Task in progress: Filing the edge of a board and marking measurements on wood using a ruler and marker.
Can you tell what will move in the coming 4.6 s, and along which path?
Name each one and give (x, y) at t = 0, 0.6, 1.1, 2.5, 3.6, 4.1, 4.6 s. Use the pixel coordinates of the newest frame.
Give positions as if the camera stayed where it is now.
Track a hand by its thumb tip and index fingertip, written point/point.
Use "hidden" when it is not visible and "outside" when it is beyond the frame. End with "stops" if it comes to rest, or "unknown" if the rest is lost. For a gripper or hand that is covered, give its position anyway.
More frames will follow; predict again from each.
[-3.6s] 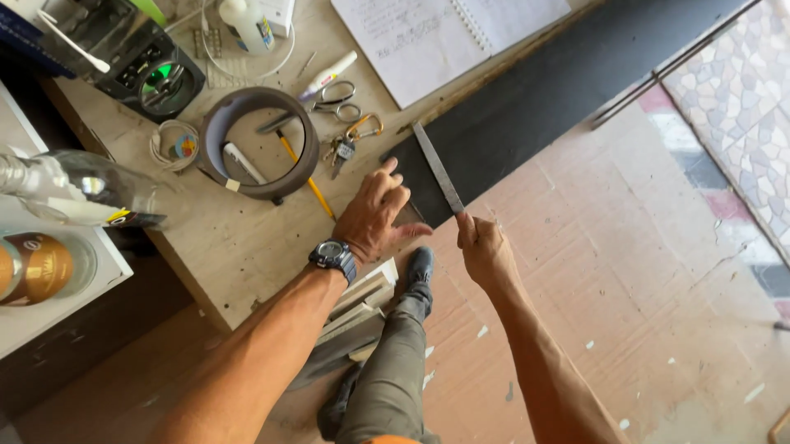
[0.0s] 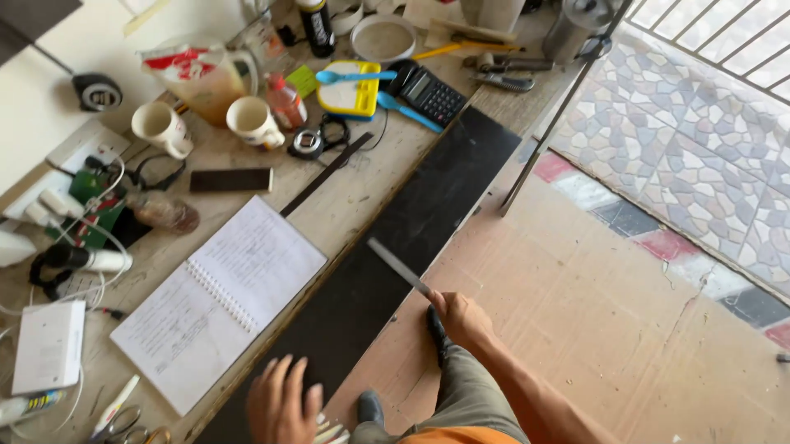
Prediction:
metal file with green handle: (411, 277) (482, 161) (515, 118) (554, 124) (501, 131) hidden hidden
left hand: (312, 387)/(299, 363) (381, 332)/(351, 299) (397, 303)/(365, 273) (476, 210)/(457, 145) (450, 236)/(421, 219) (294, 406)/(251, 433) (286, 346)/(240, 352)
right hand: (436, 283)/(448, 311) (496, 195)/(491, 194) (524, 141)/(525, 173) (557, 156)/(535, 134) (523, 145)/(510, 132) unknown

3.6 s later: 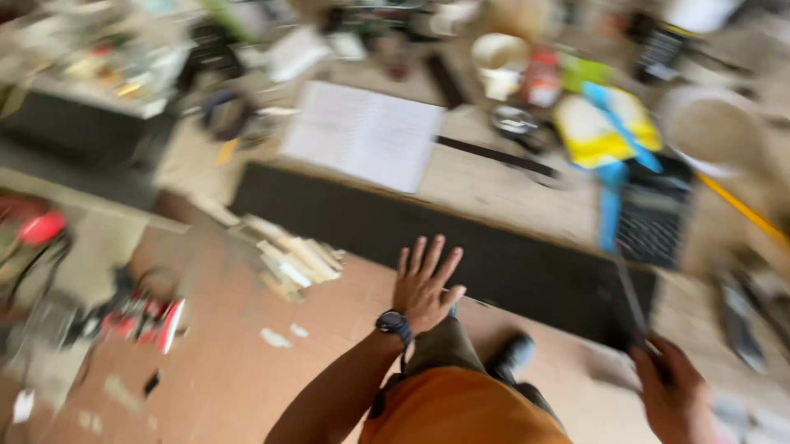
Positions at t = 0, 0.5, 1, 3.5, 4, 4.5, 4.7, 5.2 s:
metal file with green handle: (636, 314) hidden hidden hidden (659, 324) stops
white marker pen: hidden (210, 109) (210, 109) (165, 129) (276, 217) outside outside (706, 439)
black marker cap: hidden hidden hidden hidden (294, 238) (418, 331) (441, 275) (548, 242)
left hand: (461, 286)/(461, 249) (296, 210)/(270, 189) (322, 183)/(309, 153) (185, 149)/(185, 153) (288, 238)/(292, 249) (413, 322)/(399, 342) (435, 277)/(445, 286) (543, 247)/(551, 240)

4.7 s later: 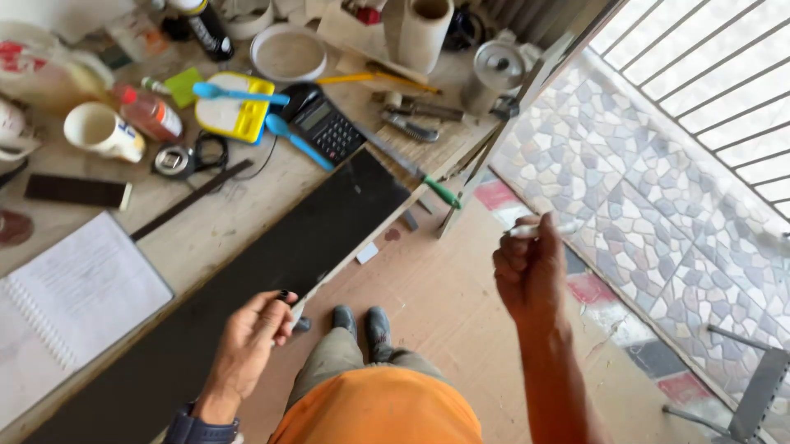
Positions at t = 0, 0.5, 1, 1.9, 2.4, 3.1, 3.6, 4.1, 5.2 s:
white marker pen: (538, 231) (460, 170) (395, 106) (377, 103) stops
black marker cap: (284, 296) (313, 196) (331, 172) (333, 173) (333, 172) stops
left hand: (281, 303)/(297, 299) (314, 201)/(313, 193) (335, 177)/(325, 175) (338, 179)/(326, 172) (337, 176)/(326, 171) stops
right hand: (546, 217)/(523, 227) (469, 186)/(462, 185) (400, 132)/(397, 134) (382, 136)/(384, 137) stops

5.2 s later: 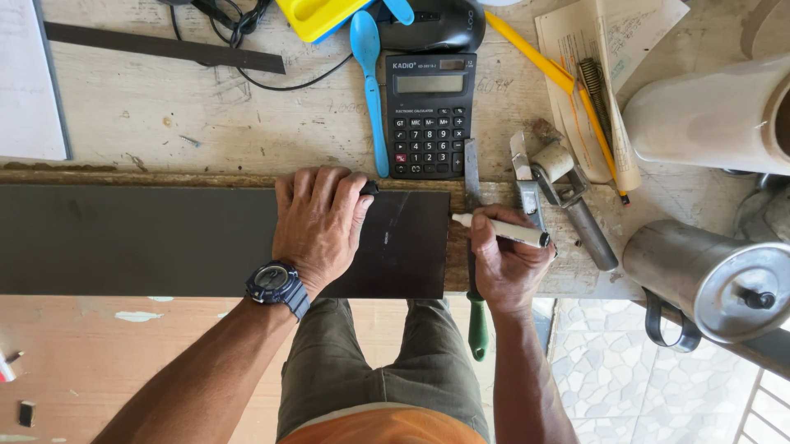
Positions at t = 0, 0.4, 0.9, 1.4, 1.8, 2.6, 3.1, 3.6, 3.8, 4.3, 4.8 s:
white marker pen: (501, 229) (502, 231) (503, 222) (535, 381) (520, 388) (506, 230) (502, 242) (498, 241) (497, 240) (499, 240) (500, 245)
right hand: (475, 213)/(476, 214) (474, 214)/(476, 216) (475, 206)/(474, 209) (514, 363)/(508, 349) (507, 385)/(493, 357) (484, 219)/(485, 214) (476, 233)/(479, 231) stops

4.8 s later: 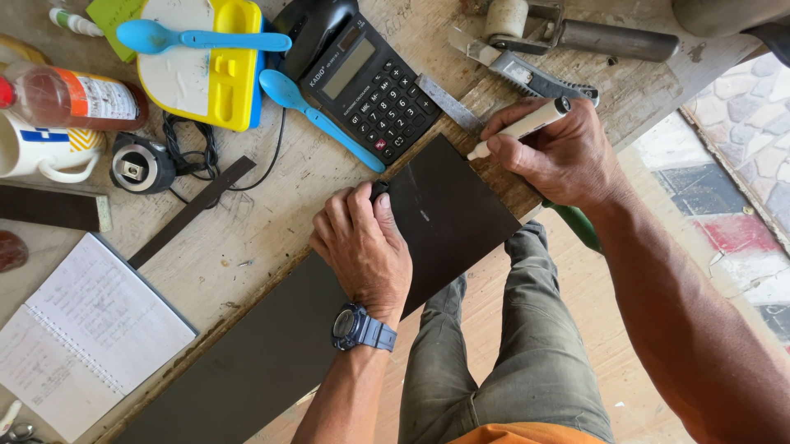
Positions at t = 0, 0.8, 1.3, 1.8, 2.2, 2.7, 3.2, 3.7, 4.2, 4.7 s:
white marker pen: (520, 130) (522, 131) (524, 132) (524, 133) (527, 135) (529, 139) (529, 140) (530, 143) (536, 150) (540, 158)
right hand: (486, 139)/(486, 135) (485, 143)/(488, 136) (490, 146)/(492, 139) (490, 151)/(490, 143) (490, 150)/(492, 143) (493, 155)/(494, 147) (494, 159)/(497, 154) (496, 162)/(498, 157) (502, 170)/(504, 166) (503, 177)/(507, 171)

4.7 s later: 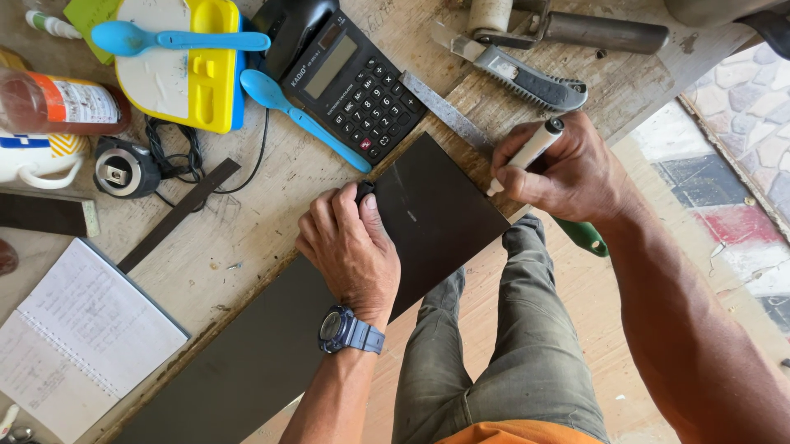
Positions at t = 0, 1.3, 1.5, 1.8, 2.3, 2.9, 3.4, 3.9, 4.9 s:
metal file with green handle: (494, 154) (494, 154) (494, 154) (494, 154) (494, 154) (505, 152) (499, 124) stops
white marker pen: (526, 155) (530, 164) (531, 165) (529, 166) (534, 173) (592, 214) (611, 274) (567, 217) (557, 215)
right hand: (488, 175)/(493, 170) (493, 186)/(494, 182) (494, 188)/(496, 183) (496, 189)/(497, 185) (504, 190)/(502, 187) (553, 210)/(570, 208) (592, 274)/(577, 250) (540, 212)/(530, 223) (527, 215)/(519, 215)

